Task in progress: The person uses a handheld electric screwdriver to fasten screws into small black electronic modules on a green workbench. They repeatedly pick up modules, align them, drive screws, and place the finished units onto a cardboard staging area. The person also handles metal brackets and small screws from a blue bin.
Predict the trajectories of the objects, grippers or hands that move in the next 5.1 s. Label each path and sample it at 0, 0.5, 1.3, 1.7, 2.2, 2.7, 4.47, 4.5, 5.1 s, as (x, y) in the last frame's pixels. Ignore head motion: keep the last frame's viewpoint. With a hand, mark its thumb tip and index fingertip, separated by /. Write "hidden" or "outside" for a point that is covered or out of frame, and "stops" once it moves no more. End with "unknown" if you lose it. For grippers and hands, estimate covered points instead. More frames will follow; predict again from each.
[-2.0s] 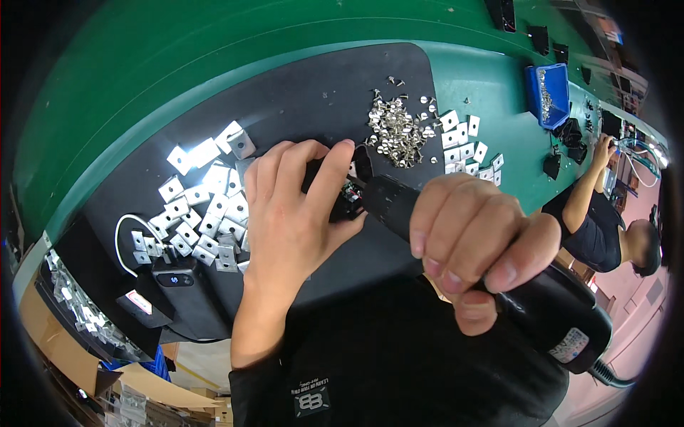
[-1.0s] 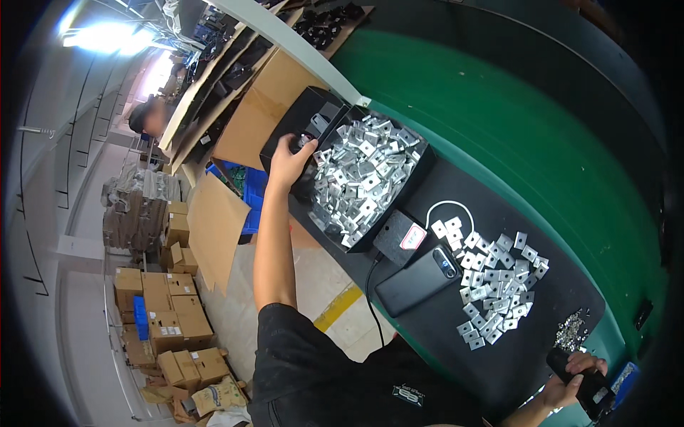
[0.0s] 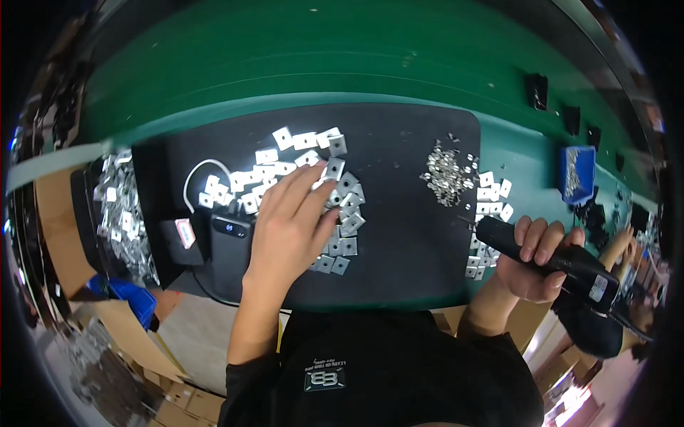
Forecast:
black electric screwdriver: (547, 259) (555, 226) (568, 232) (564, 251) (560, 252) (545, 249) (546, 247) (545, 246) (535, 192)
black electronic module: (537, 91) (537, 91) (537, 91) (537, 91) (522, 84) (459, 92) (407, 144) (407, 144) (398, 159)
square metal bracket: hidden (309, 171) (368, 157) (526, 97) (520, 82) hidden (406, 140) (406, 140) (403, 147)
small silver screw: hidden hidden hidden (510, 199) (475, 216) (440, 232) (425, 202) (425, 202) hidden
left hand: (329, 212)/(329, 185) (315, 187)/(303, 162) (362, 167)/(356, 157) (522, 102)/(513, 88) (517, 80)/(516, 62) (454, 85)/(452, 68) (406, 211)/(405, 201) (405, 210)/(405, 200) (391, 186)/(403, 127)
right hand: (559, 288)/(577, 230) (562, 233)/(593, 194) (574, 255)/(589, 200) (539, 284)/(561, 234) (535, 281)/(550, 232) (547, 272)/(551, 227) (572, 299)/(596, 240) (572, 297)/(596, 239) (546, 225)/(569, 163)

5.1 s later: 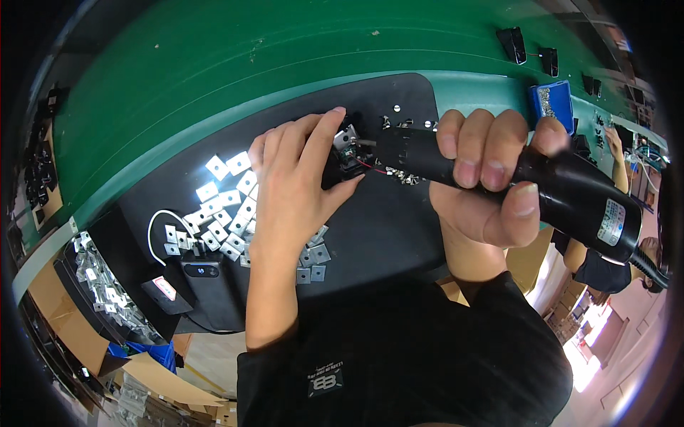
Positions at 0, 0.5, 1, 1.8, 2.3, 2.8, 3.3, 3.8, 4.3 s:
black electric screwdriver: (511, 181) (491, 188) (523, 186) (558, 180) (558, 181) (562, 219) (554, 218) (559, 228) (552, 222)
black electronic module: (342, 153) (341, 151) (331, 157) (92, 318) hidden hidden hidden hidden hidden
black electronic module: (512, 45) (512, 45) (512, 45) (512, 45) (512, 45) (512, 45) (512, 45) (469, 41) (442, 42)
square metal bracket: hidden hidden hidden hidden hidden (279, 175) (464, 37) (483, 35) (453, 35)
left hand: (346, 179)/(338, 114) (348, 178)/(348, 115) (347, 186)/(325, 125) (98, 308)/(76, 306) (311, 213)/(293, 181) (281, 186)/(273, 173) (463, 39)/(457, 32) (482, 34)/(475, 28) (451, 33)/(445, 14)
right hand: (529, 225)/(555, 135) (473, 226)/(504, 168) (565, 195)/(574, 158) (565, 173)/(577, 144) (557, 174)/(568, 143) (552, 249)/(564, 211) (539, 248)/(549, 211) (549, 256)/(557, 227) (549, 256)/(559, 220)

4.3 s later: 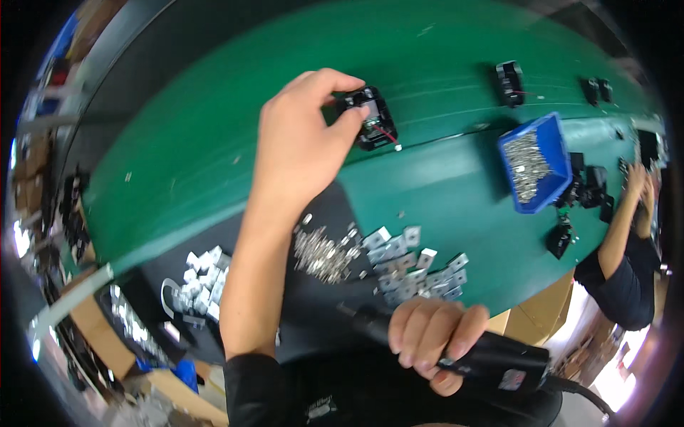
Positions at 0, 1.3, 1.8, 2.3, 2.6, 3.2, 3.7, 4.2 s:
black electric screwdriver: (454, 348) (360, 411) (359, 405) (355, 396) (351, 395) (311, 383) (253, 351) (247, 348)
black electronic module: (370, 117) (262, 272) (262, 272) (262, 272) (262, 272) (262, 272) (272, 272) (270, 272)
square metal bracket: (369, 111) (256, 270) (256, 270) (256, 270) (256, 270) (256, 270) (269, 264) hidden
small silver screw: hidden (279, 358) (272, 357) (263, 354) (264, 354) (251, 315) hidden hidden
left hand: (362, 112)/(354, 88) (305, 343)/(299, 335) (291, 354)/(298, 339) (270, 359)/(294, 341) (272, 357)/(295, 340) (288, 303)/(239, 257) (286, 289)/(260, 246) (286, 290)/(265, 249)
right hand: (436, 384)/(461, 349) outside outside outside outside outside (254, 398)/(245, 368) (247, 372)/(247, 360)

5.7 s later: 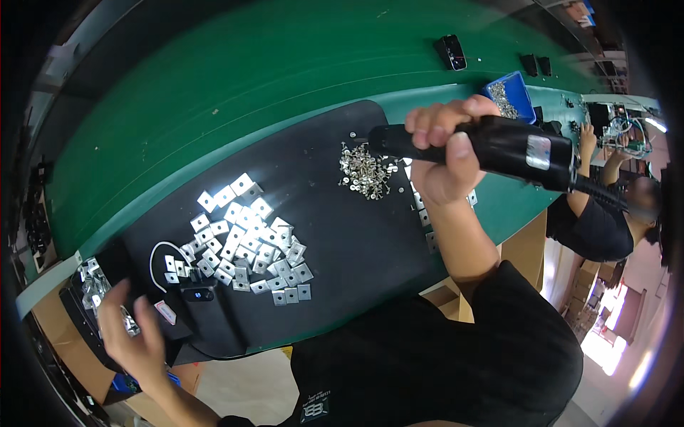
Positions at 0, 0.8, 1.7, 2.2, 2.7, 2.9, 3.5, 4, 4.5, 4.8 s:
black electric screwdriver: (476, 147) (518, 214) (537, 205) (536, 198) (534, 191) (521, 195) (491, 216) (463, 269) (459, 299) (465, 291)
black electronic module: (451, 52) (451, 52) (451, 52) (428, 52) (405, 49) (313, 124) (299, 181) stops
square metal bracket: hidden (244, 189) (425, 50) (423, 52) (397, 47) (308, 122) (296, 176) stops
small silver screw: hidden (427, 184) (474, 161) (454, 170) (433, 180) (425, 184) (360, 234) (327, 284) (313, 324) (324, 316)
left hand: (130, 306)/(117, 291) (246, 200)/(246, 182) (422, 53)/(416, 46) (422, 54)/(416, 43) (389, 46)/(389, 32) (296, 127)/(291, 106) (355, 253)/(333, 235) (350, 287)/(347, 261) (321, 350)/(348, 308) (358, 342)/(348, 275)
right hand: (455, 141)/(470, 98) (509, 255)/(513, 215) (536, 235)/(534, 206) (538, 223)/(531, 200) (542, 218)/(534, 197) (531, 227)/(528, 199) (540, 240)/(536, 195) (522, 303)/(530, 253) (525, 335)/(536, 283) (526, 330)/(542, 276)

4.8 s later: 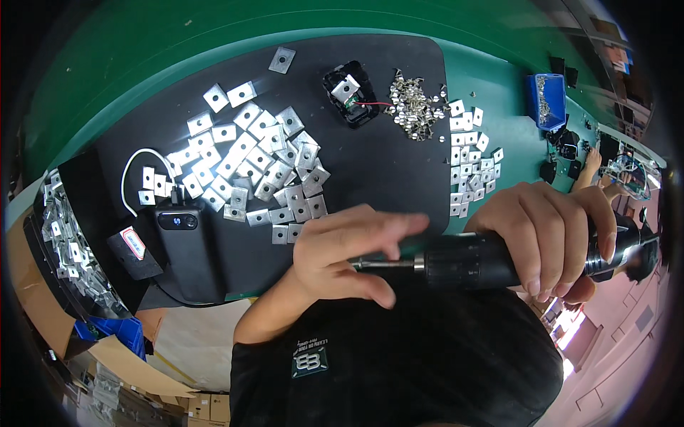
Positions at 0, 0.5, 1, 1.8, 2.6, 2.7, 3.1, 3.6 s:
black electric screwdriver: (529, 256) (545, 155) (504, 112) (577, 180) (460, 128) (474, 134) (449, 138) (458, 132)
black electronic module: (351, 94) (350, 101) (350, 101) (200, 236) hidden hidden hidden hidden
square metal bracket: (345, 89) (348, 89) (354, 86) (195, 220) hidden hidden hidden hidden
left hand: (392, 301)/(403, 215) (352, 135)/(336, 63) (353, 134)/(348, 67) (241, 236)/(154, 183) unknown
right hand: (581, 305)/(604, 254) (575, 195)/(600, 127) (522, 139)/(539, 79) (596, 194)/(601, 152) (423, 137)/(445, 101) (434, 140)/(454, 108) (407, 147)/(434, 114) (415, 145)/(442, 113)

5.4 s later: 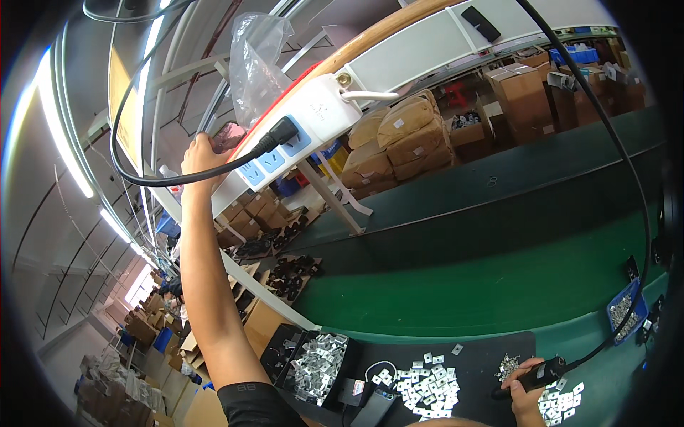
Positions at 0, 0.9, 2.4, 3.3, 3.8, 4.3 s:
black electric screwdriver: (534, 377) (535, 382) (528, 379) (522, 385) stops
black electronic module: hidden (297, 305) (314, 310) (330, 261) hidden hidden
left hand: (232, 150)/(208, 148) (206, 178)/(200, 177) (313, 307)/(310, 305) (333, 261)/(327, 260) (327, 298)/(320, 296) (325, 297)/(325, 294)
right hand: (512, 380)/(526, 364) (518, 386)/(530, 364) (516, 384)/(538, 368) (510, 389)/(535, 376) stops

